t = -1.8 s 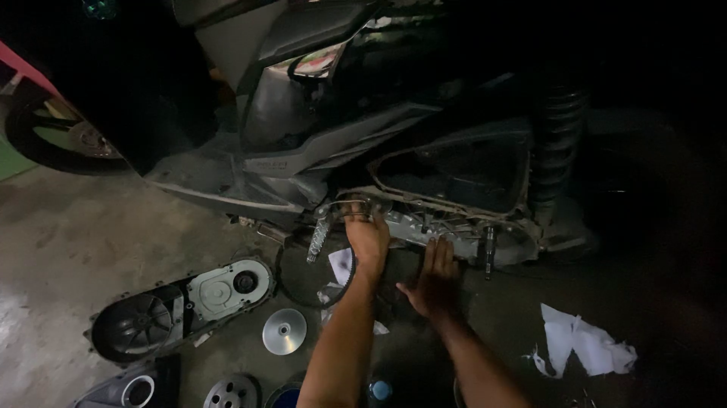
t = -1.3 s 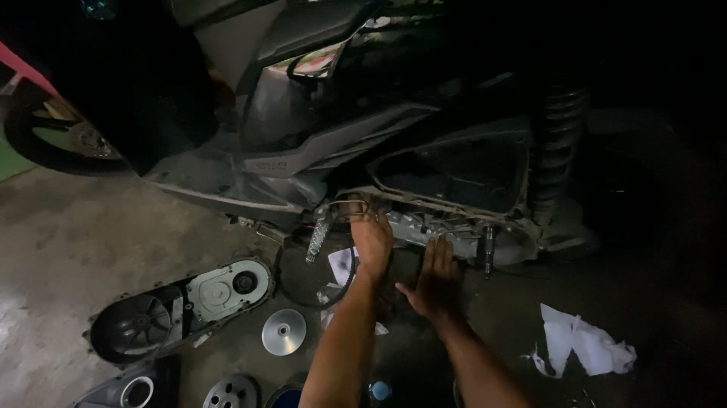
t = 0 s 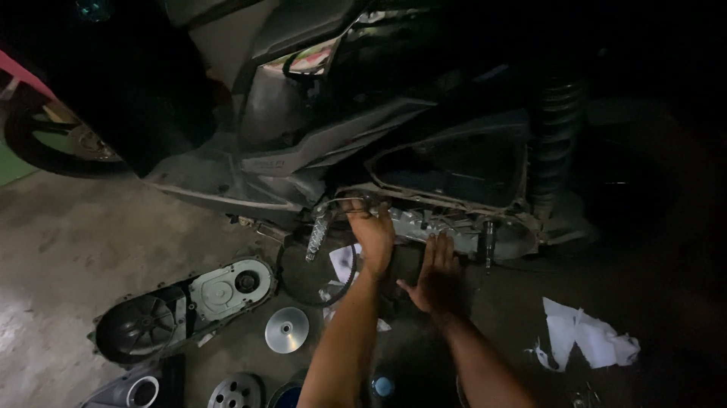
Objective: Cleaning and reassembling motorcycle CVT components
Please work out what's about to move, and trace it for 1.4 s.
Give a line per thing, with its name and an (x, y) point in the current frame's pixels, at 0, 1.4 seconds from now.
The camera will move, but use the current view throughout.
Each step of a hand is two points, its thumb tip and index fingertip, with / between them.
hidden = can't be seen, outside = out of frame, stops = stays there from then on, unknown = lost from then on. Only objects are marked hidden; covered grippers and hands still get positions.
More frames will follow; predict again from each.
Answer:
left hand: (380, 208)/(370, 202) (368, 214)/(350, 216)

